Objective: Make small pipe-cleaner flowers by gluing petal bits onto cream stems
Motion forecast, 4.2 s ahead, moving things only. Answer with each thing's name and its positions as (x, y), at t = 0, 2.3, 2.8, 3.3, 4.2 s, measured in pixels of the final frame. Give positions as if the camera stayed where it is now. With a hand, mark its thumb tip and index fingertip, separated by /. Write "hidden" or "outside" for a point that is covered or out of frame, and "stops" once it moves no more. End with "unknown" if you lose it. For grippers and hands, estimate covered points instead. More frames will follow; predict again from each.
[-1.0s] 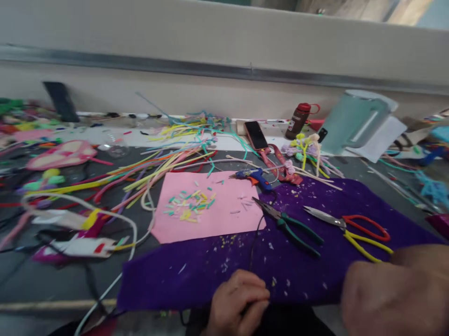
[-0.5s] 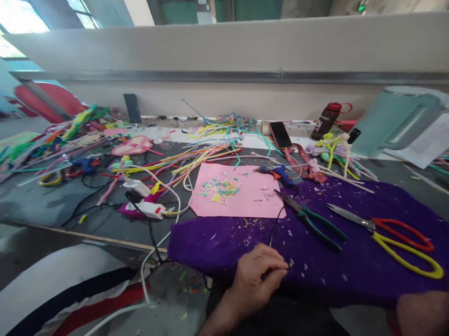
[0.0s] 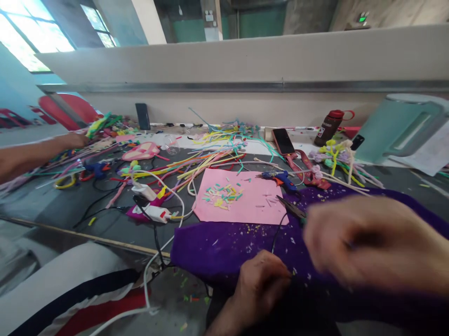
cream pipe-cleaner stem with coiled head: hidden (258, 147) (244, 229) (253, 250) (218, 246)
right hand: (322, 272)/(311, 265) (255, 129)/(257, 133) (237, 223)/(242, 221) (250, 230)/(251, 227) (242, 192)/(240, 195)

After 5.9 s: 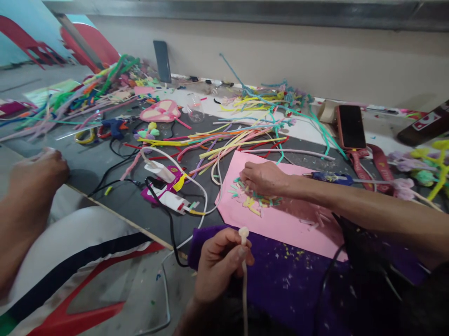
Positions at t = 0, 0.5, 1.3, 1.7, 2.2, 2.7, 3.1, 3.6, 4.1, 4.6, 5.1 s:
right hand: (247, 181)/(247, 180) (255, 179)/(257, 180) (268, 175)/(264, 177) (261, 181)/(261, 179) (262, 168)/(268, 175) (276, 181)/(273, 182) (274, 173)/(274, 176) (298, 208)/(290, 209) (275, 191)/(272, 192) (276, 194)/(276, 196) (276, 186)/(272, 188)

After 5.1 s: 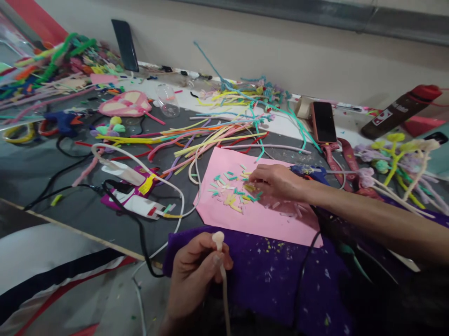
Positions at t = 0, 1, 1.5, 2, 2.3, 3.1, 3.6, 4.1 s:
cream pipe-cleaner stem with coiled head: (224, 280) (225, 279) (224, 286) (223, 290) (221, 292) (215, 296) stops
left hand: (221, 254)/(223, 251) (221, 250)/(223, 251) (223, 251)/(224, 252) (221, 254)/(223, 252) (222, 257)/(224, 255) (222, 261)/(223, 261) stops
right hand: (256, 183)/(253, 185) (262, 180)/(263, 183) (277, 202)/(277, 205) (249, 215)/(247, 213) (279, 217)/(275, 221) (222, 199)/(225, 196) (228, 196)/(224, 195) (220, 188)/(219, 191)

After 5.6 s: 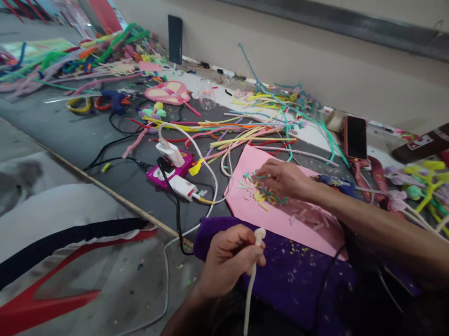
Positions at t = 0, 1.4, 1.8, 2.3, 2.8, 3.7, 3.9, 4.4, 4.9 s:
cream pipe-cleaner stem with coiled head: (252, 279) (254, 277) (257, 274) (259, 275) (259, 276) (259, 274) (259, 274) (260, 269) (261, 266)
left hand: (260, 246)/(260, 249) (262, 245)/(258, 249) (260, 246)/(256, 245) (253, 241)/(255, 242) (259, 243)/(257, 244) (256, 244)/(255, 245) stops
right hand: (263, 180)/(257, 178) (250, 192)/(249, 191) (301, 208)/(298, 210) (300, 207)/(293, 206) (278, 197)/(271, 194) (301, 206)/(291, 204) (296, 201)/(291, 200) (287, 187)/(283, 185) (341, 201)/(325, 202)

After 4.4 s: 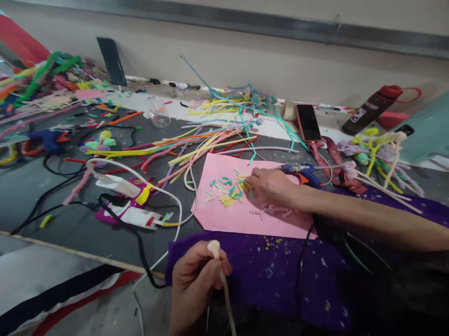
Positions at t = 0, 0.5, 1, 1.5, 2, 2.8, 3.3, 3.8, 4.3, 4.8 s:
cream pipe-cleaner stem with coiled head: (225, 285) (227, 281) (241, 290) outside outside outside (268, 316) (258, 269) (269, 259) (298, 232)
left hand: (220, 255)/(219, 258) (221, 255)/(219, 257) (238, 247)/(237, 249) (302, 303)/(290, 296) outside (299, 324)/(293, 325) (268, 248)/(263, 254) (262, 219)/(259, 224) (274, 222)/(268, 223) (308, 190)/(300, 194)
right hand: (253, 187)/(251, 186) (298, 189)/(286, 193) (347, 252)/(340, 263) (344, 330)/(341, 335) outside outside/(303, 334) (332, 283)/(342, 300) (307, 263)/(320, 278) (331, 273)/(327, 277) (307, 178)/(315, 179)

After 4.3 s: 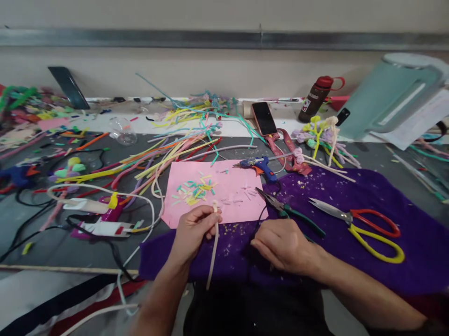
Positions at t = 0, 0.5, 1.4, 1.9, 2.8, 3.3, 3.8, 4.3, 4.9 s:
cream pipe-cleaner stem with coiled head: (215, 245) (222, 220) (215, 210) (222, 215) (220, 223) stops
blue hot glue gun: (258, 165) (258, 164) (290, 124) (262, 150) (253, 166) (255, 166) (251, 169) (254, 165) (252, 168)
left hand: (219, 215)/(217, 216) (226, 187)/(226, 190) (214, 179)/(215, 184) (216, 181)/(217, 183) (214, 181)/(217, 192) stops
right hand: (256, 245)/(260, 249) (258, 173)/(267, 172) (274, 143)/(271, 140) (253, 166)/(249, 163) (246, 177)/(247, 183) (247, 177)/(256, 186) (244, 181)/(244, 181) (247, 178)/(255, 186) (245, 180)/(244, 181)

